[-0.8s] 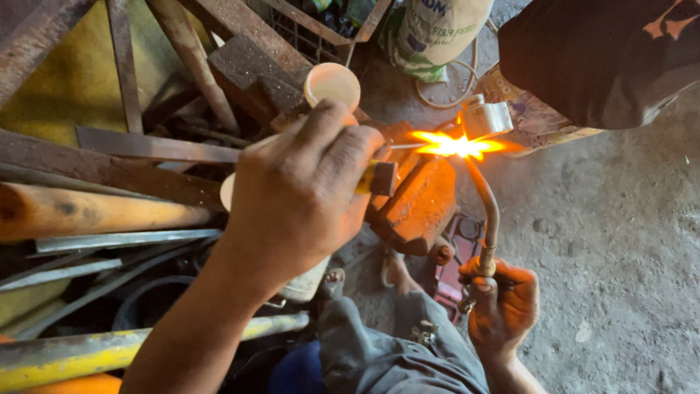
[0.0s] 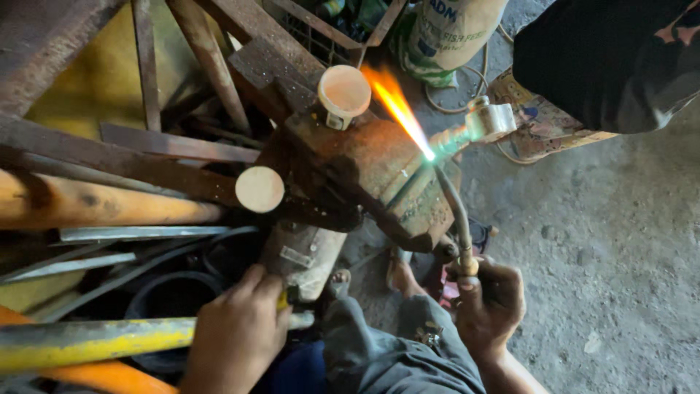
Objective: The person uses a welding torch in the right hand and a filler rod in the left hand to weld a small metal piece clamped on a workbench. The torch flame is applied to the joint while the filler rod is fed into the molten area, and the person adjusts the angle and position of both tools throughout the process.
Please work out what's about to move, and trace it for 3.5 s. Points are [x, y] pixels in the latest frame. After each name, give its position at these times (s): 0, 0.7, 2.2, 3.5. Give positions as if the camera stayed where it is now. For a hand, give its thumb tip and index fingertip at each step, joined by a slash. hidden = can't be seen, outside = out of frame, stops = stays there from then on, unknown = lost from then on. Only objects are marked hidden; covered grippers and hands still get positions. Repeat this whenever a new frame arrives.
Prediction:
gas welding torch: [467, 260] [423, 352] [563, 207] [506, 100]
yellow lighter: [282, 298] hidden [549, 233] [509, 125]
left hand: [290, 307]/[283, 286] [418, 374]/[405, 319] [587, 199]/[577, 200] [534, 97]/[521, 97]
right hand: [467, 276]/[478, 267] [443, 366]/[434, 338] [587, 245]/[567, 228] [540, 144]/[522, 145]

